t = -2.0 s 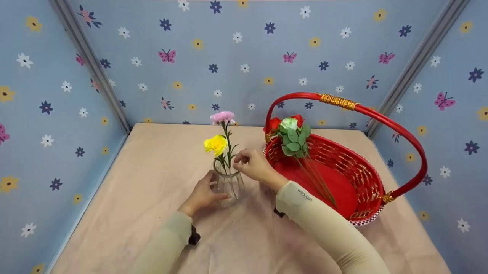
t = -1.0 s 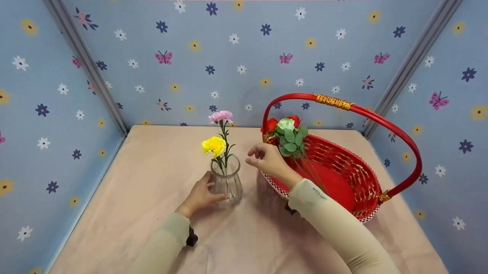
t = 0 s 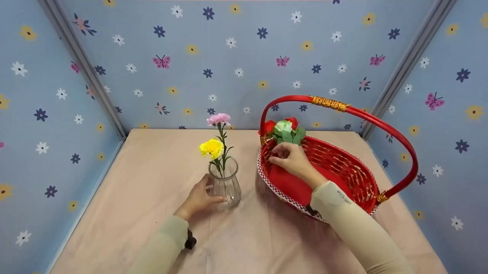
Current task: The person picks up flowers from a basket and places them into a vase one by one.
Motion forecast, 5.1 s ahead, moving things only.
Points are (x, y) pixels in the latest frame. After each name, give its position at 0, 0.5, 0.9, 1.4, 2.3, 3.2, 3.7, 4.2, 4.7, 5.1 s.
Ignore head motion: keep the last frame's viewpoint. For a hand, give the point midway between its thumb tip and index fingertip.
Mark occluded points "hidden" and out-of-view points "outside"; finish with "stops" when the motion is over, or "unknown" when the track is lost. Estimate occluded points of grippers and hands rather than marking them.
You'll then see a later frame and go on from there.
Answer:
red rose: (301, 149) (301, 149) (301, 149) (301, 149) (301, 149) (301, 149) (301, 149) (303, 150) (310, 144) (312, 140)
right hand: (266, 152) (277, 151) (284, 151) (292, 150) (304, 150) (304, 164) (304, 166) (305, 164) (310, 156) (312, 153)

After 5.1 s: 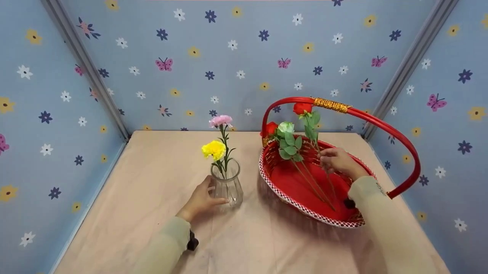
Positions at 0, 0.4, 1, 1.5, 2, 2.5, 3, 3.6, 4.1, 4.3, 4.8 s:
red rose: (314, 142) (314, 142) (311, 140) (311, 138) (303, 138) (298, 141) (293, 145) (285, 154) (274, 158) (272, 156) (266, 149)
right hand: (314, 155) (314, 156) (312, 154) (308, 153) (301, 153) (297, 158) (291, 161) (283, 172) (275, 178) (272, 176) (263, 168)

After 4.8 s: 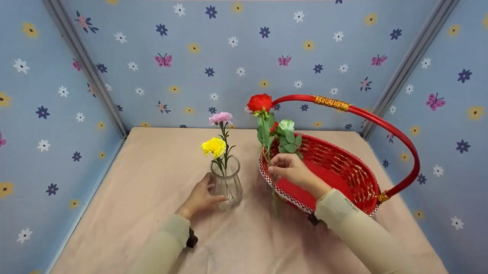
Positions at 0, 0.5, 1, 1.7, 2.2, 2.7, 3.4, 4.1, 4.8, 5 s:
red rose: (267, 146) (261, 138) (257, 127) (252, 119) (253, 113) (252, 113) (241, 130) (233, 142) (233, 147) (233, 147)
right hand: (263, 166) (257, 154) (250, 143) (243, 132) (242, 125) (241, 126) (233, 145) (227, 157) (233, 153) (238, 151)

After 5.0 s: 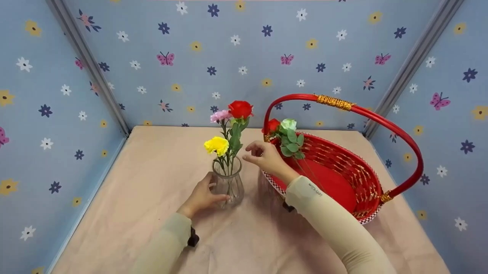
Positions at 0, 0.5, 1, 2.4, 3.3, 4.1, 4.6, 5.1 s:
right hand: (239, 150) (251, 149) (261, 148) (291, 150) (303, 156) (305, 164) (304, 167) (304, 169)

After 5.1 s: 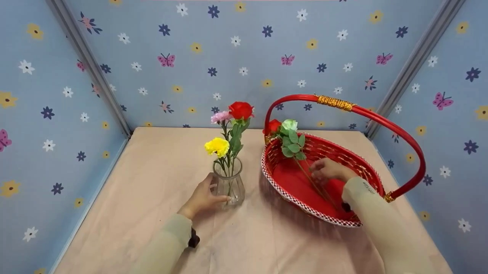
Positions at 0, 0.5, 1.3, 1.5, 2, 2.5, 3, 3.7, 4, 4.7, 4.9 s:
pale green rose: (300, 152) (301, 152) (305, 148) (306, 146) (309, 144) (306, 144) (304, 145) (296, 149) (293, 148) (287, 143) (284, 142)
right hand: (305, 169) (306, 170) (309, 166) (310, 165) (311, 163) (310, 164) (308, 165) (305, 169) (302, 168) (292, 163) (287, 162)

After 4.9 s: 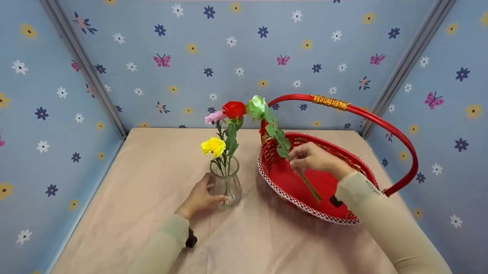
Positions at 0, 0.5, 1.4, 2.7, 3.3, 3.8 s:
pale green rose: (280, 142) (271, 135) (258, 129) (252, 113) (254, 109) (251, 115)
right hand: (283, 161) (272, 155) (253, 146) (240, 127) (240, 123) (238, 129)

